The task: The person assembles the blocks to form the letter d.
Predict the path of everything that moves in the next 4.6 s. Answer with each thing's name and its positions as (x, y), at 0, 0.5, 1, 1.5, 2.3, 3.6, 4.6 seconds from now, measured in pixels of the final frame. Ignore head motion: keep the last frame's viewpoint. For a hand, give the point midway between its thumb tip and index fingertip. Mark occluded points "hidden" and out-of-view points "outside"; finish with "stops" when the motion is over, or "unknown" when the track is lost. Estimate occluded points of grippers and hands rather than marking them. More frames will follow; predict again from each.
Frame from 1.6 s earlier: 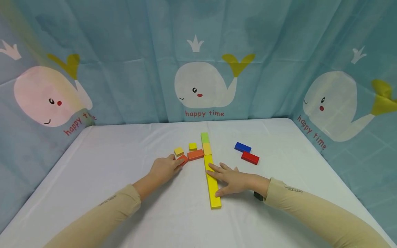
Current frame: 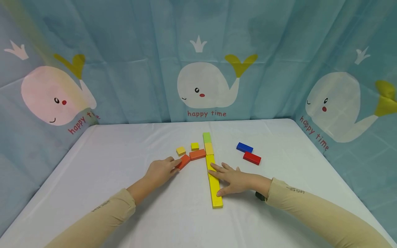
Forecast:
plain wooden rectangular block: hidden hidden hidden (165, 172) (169, 175) (173, 180) (174, 179)
left hand: (173, 169) (175, 168) (168, 170) (156, 173) (159, 179) (165, 183) (166, 183)

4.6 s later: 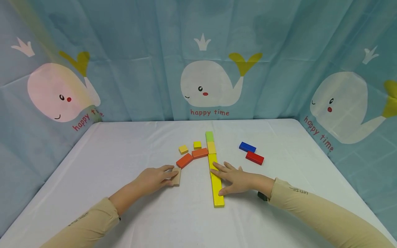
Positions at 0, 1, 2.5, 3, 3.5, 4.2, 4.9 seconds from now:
left hand: (168, 181) (168, 181) (168, 181) (168, 181) (168, 181) (172, 173) (172, 174)

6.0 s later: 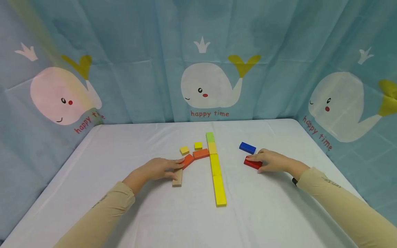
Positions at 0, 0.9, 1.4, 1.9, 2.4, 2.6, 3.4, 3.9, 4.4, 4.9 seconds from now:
red rectangular block: (253, 163) (237, 161) (218, 174) (202, 188) (193, 196) (191, 199) (188, 199) (185, 199) (183, 197) (183, 196)
right hand: (247, 167) (233, 166) (214, 180) (198, 195) (188, 207) (189, 207) (186, 204) stops

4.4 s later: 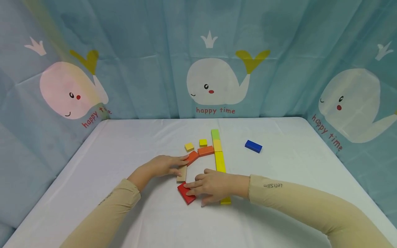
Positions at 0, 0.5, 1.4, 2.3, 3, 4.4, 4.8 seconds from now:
blue rectangular block: (254, 146) (254, 146) (254, 146) (254, 146) (254, 147) (252, 149) (243, 153)
right hand: (188, 202) (188, 201) (194, 194) (236, 160) (249, 150) (248, 152) (240, 157)

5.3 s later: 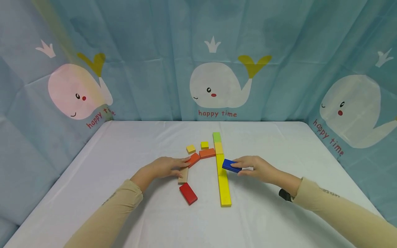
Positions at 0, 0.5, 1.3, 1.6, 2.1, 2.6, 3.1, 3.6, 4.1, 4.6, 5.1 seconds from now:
blue rectangular block: (232, 166) (225, 177) (209, 200) (206, 205) stops
left hand: (180, 172) (180, 172) (180, 172) (181, 172) (180, 172) (179, 174) (180, 175) (178, 179) (177, 179) (177, 178) (181, 194)
right hand: (230, 172) (222, 183) (206, 207) (203, 213) (202, 215) (213, 169) stops

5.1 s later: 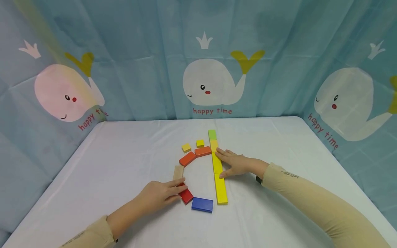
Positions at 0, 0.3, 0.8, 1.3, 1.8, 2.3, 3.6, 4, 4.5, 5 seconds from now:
small yellow square block: (186, 148) (186, 148) (186, 148) (186, 148) (186, 148) (186, 148) (186, 148) (187, 149) (183, 151) (178, 159)
left hand: (176, 195) (174, 201) (185, 208) (187, 216) (186, 215) (185, 216) (178, 152) (180, 153) (176, 153) (171, 162)

